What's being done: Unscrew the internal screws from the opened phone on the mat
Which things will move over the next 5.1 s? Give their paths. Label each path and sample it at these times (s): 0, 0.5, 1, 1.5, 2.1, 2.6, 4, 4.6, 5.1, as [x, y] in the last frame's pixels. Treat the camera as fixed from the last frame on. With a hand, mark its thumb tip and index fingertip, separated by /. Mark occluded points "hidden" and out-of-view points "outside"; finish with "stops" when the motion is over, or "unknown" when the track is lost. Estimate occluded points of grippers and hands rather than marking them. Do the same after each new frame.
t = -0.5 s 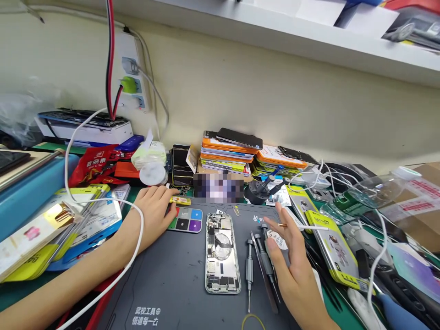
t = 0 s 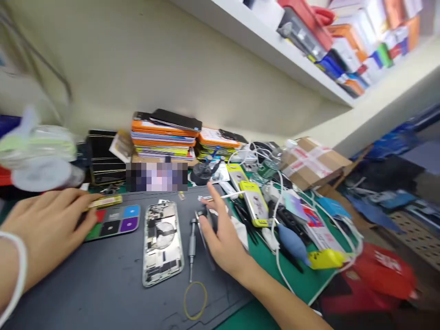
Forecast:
yellow lighter: [104, 202] [106, 200] [107, 197] [114, 196] hidden hidden [107, 196] stops

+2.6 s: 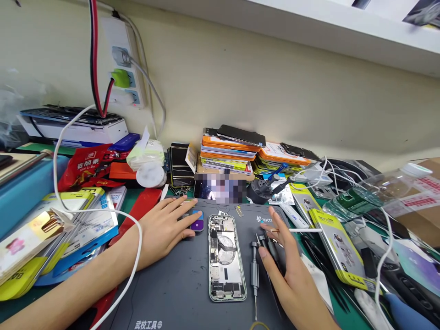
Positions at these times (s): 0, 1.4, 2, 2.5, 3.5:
left hand: [191, 231]/[201, 215] [189, 231]/[204, 220] [181, 225]/[196, 217] [192, 234]/[196, 227] [185, 227]/[193, 220]

